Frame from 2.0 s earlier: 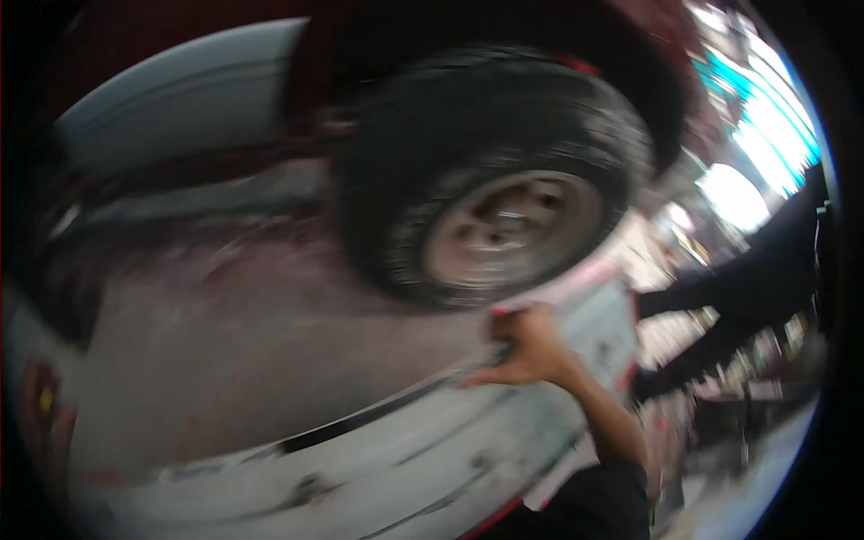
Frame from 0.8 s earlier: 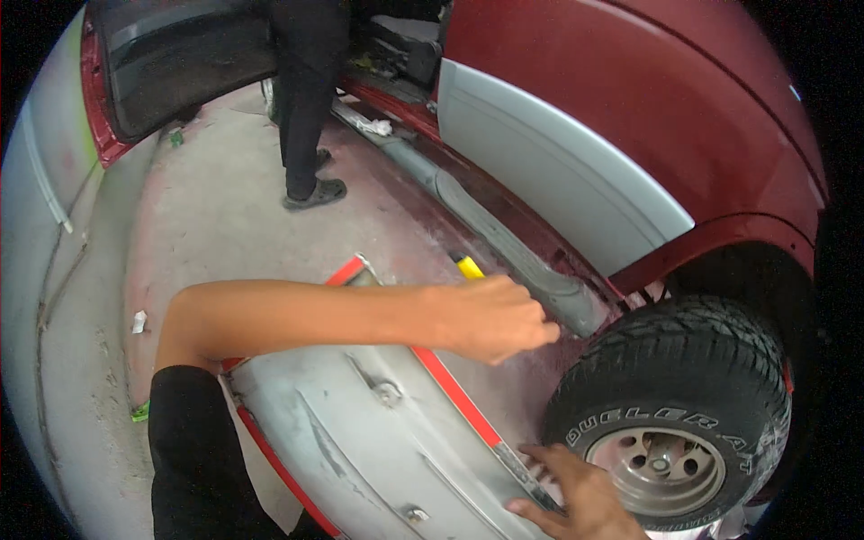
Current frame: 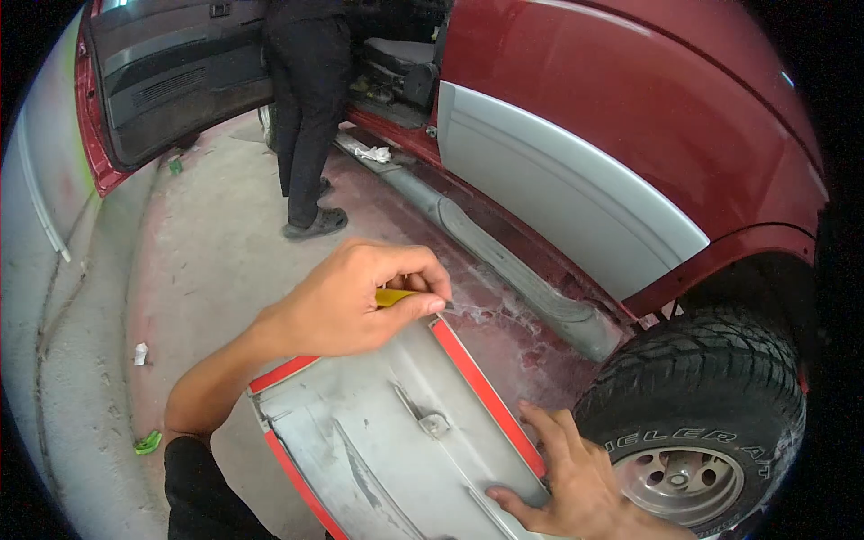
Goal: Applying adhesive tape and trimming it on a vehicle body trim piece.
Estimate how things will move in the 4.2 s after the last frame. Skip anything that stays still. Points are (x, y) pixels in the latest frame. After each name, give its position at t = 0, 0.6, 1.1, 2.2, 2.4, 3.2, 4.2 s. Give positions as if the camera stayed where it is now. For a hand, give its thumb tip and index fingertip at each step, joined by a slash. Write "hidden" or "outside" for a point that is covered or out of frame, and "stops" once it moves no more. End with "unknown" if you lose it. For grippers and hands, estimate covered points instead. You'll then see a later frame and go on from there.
gray vehicle trim panel: (412, 459) (438, 457) (442, 471) stops
yellow utility knife: (390, 297) (417, 302) (415, 305) (419, 311) (421, 311) stops
red tape backing strip: (489, 397) (540, 444) (546, 463) (487, 347) stops
left hand: (435, 308)/(437, 300) (469, 324)/(467, 318) (465, 324)/(471, 317) (466, 326)/(476, 322) (466, 328)/(478, 321) (468, 339)/(479, 330) (479, 340)/(485, 330)
right hand: (495, 493)/(530, 414) (484, 348)/(483, 332) (492, 355)/(486, 337) (492, 363)/(487, 342) stops

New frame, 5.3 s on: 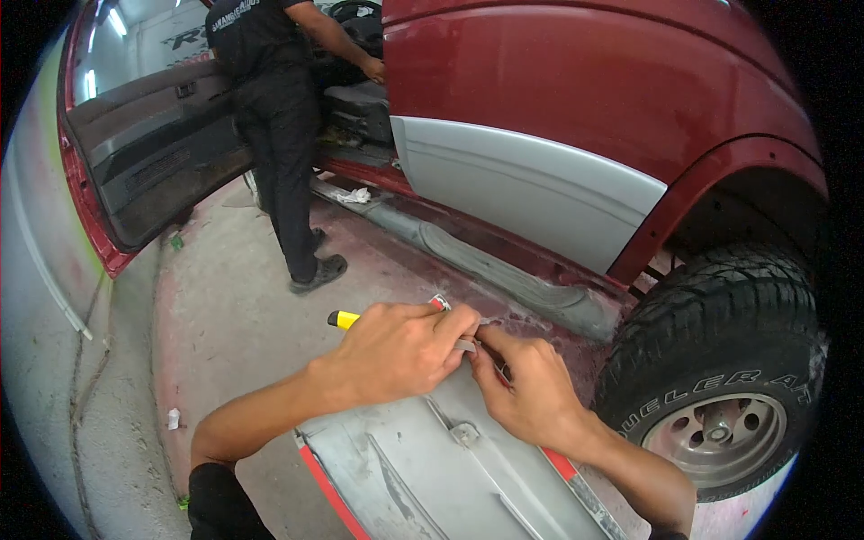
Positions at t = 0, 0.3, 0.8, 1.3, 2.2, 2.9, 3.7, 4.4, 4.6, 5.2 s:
gray vehicle trim panel: (445, 472) (446, 473) (447, 477) (449, 478) (445, 476) (453, 472) (452, 477) (449, 477) (450, 478) (455, 491)
red tape backing strip: (556, 460) (466, 341) (467, 343) (470, 344) (567, 470) (565, 466) (484, 354) (484, 358) (519, 400) (598, 485)
left hand: (450, 345)/(461, 328) (448, 331)/(452, 313) (443, 331)/(439, 325) (445, 335)/(451, 328) (455, 341)/(455, 333) (459, 340)/(455, 334) (462, 335)/(457, 330) (454, 343)/(454, 337) (455, 343)/(452, 337) (442, 337)/(440, 331)
right hand: (477, 357)/(477, 351) (476, 356)/(473, 345) (473, 358)/(488, 321) (478, 361)/(490, 321) (489, 354)/(493, 344) (485, 345)/(494, 331) (490, 355)/(498, 343) (500, 369)/(505, 354) (533, 395)/(536, 378) (655, 516)/(649, 511)

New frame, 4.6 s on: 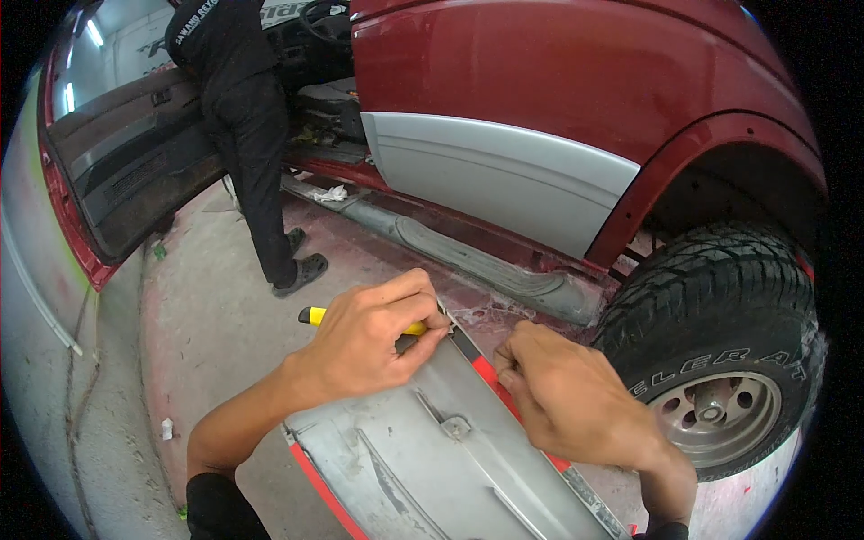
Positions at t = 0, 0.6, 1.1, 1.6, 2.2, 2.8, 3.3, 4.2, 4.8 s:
gray vehicle trim panel: (437, 468) (443, 481) (449, 487) (438, 472) (429, 452) (427, 454) (436, 449) (501, 441) (483, 454)
yellow utility knife: (379, 324) (366, 321) (370, 322) (363, 312) (382, 283) (381, 293) (396, 288) (494, 320) (348, 343)
red tape backing strip: (499, 387) (584, 469) (721, 372) hidden hidden hidden hidden hidden hidden
red tape backing strip: hidden hidden hidden hidden (319, 371) (321, 368) (334, 360) (456, 364) (439, 372)
left hand: (432, 334)/(429, 329) (420, 330)/(417, 323) (422, 327)/(415, 324) (410, 304)/(400, 301) (436, 316)/(417, 275) (434, 337)/(429, 293) (445, 325)/(443, 291) (527, 324)/(529, 325) (386, 324)/(379, 332)
right hand: (513, 382)/(515, 365) (645, 498)/(639, 493) (728, 368)/(736, 352) (545, 499)/(568, 471) (530, 501)/(578, 481) (539, 496)/(549, 472) (540, 496)/(573, 480) (573, 478)/(573, 463) (564, 484)/(557, 467)

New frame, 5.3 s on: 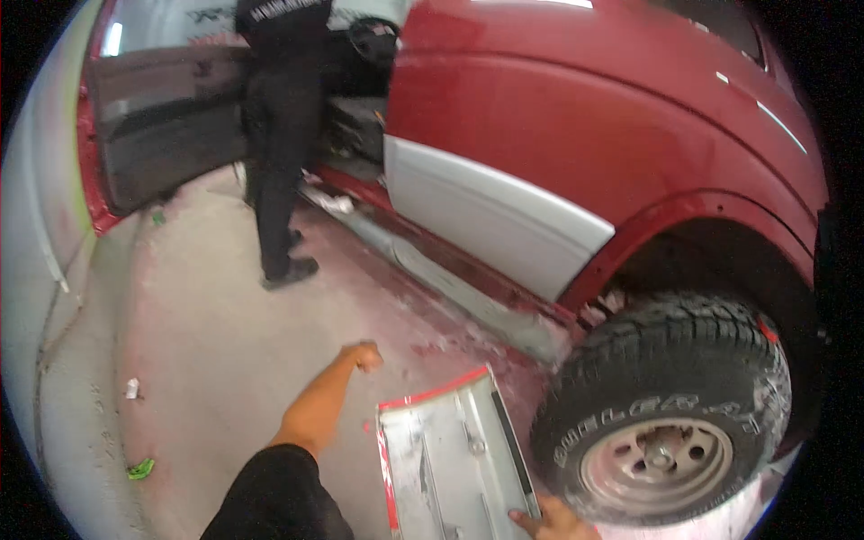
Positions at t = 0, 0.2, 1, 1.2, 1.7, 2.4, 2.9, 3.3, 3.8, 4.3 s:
gray vehicle trim panel: (452, 472) (465, 486) (458, 483) (451, 477) stops
yellow utility knife: (343, 351) (349, 354) hidden hidden hidden hidden (462, 309) stops
red tape backing strip: (435, 393) (449, 384) (442, 373) (435, 370) (429, 366) stops
left hand: (377, 365)/(370, 368) (376, 361)/(367, 363) (464, 304)/(460, 303) (483, 327)/(483, 329) (490, 327)/(491, 327) stops
right hand: (511, 507)/(518, 495) (516, 514)/(516, 488) (518, 531)/(519, 509) (517, 531)/(518, 505) outside/(519, 527) stops

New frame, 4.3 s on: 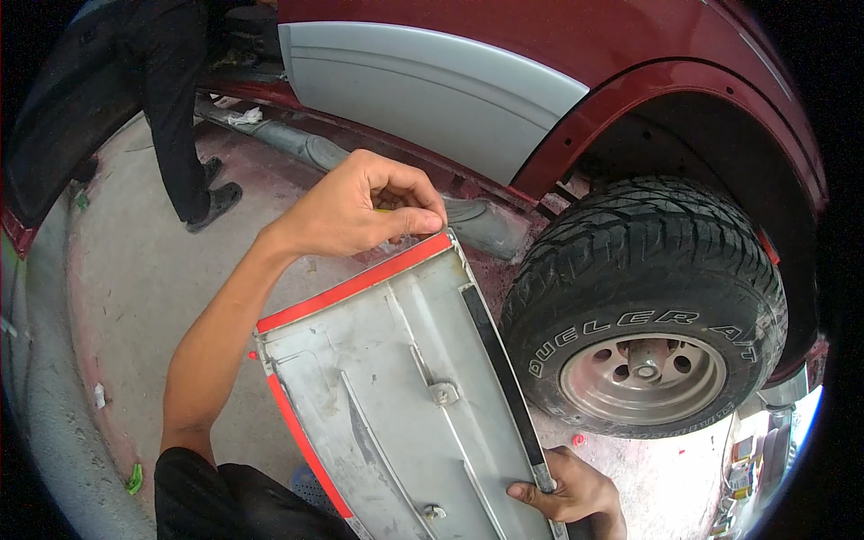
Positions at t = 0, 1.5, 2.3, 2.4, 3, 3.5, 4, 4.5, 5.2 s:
yellow utility knife: (385, 208) (384, 213) (384, 212) (384, 212) (375, 206) (380, 206) (381, 210) (373, 221) (390, 205)
left hand: (439, 228)/(438, 227) (431, 227)/(426, 225) (436, 228)/(431, 225) (434, 230)/(429, 226) (428, 223)/(428, 223) (432, 227)/(430, 225) (428, 235)/(426, 232) (425, 248)/(421, 243) (437, 237)/(428, 225)
right hand: (504, 495)/(505, 467) (503, 492)/(500, 459) (502, 495)/(498, 459) (502, 495)/(500, 458) (502, 491)/(498, 455) (502, 492)/(499, 452) (501, 495)/(501, 462) (499, 486)/(503, 445) (501, 490)/(503, 457)

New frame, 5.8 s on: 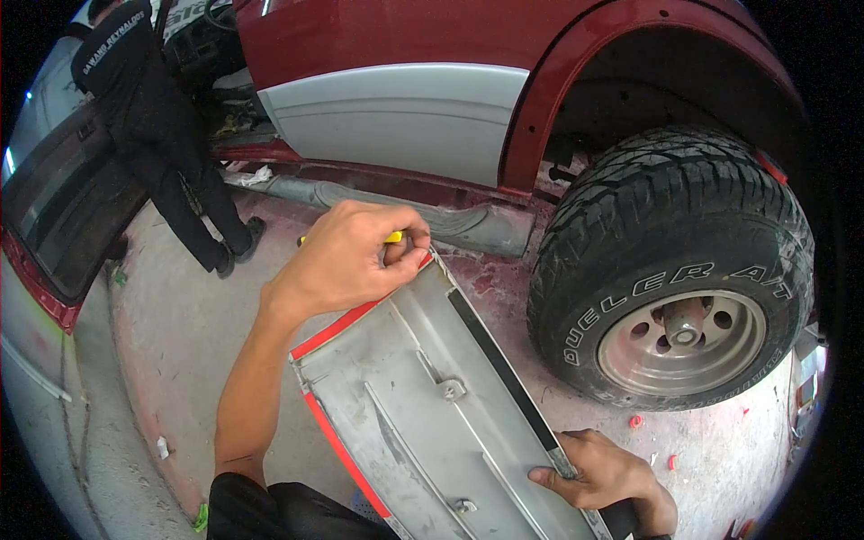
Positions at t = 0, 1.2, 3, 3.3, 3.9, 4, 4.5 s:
gray vehicle trim panel: (433, 421) (432, 419) (476, 426) (482, 425) stops
yellow utility knife: (374, 239) (359, 270) hidden (337, 427) (332, 436) stops
red tape backing strip: (365, 306) (395, 277) (294, 374) stops
left hand: (416, 256)/(412, 244) (378, 282)/(376, 268) (327, 392)/(332, 390) (337, 396)/(340, 396) unknown
right hand: (532, 478)/(531, 447) (531, 479)/(529, 440) (570, 475)/(561, 444) (574, 473)/(567, 438) (579, 474)/(569, 427) stops

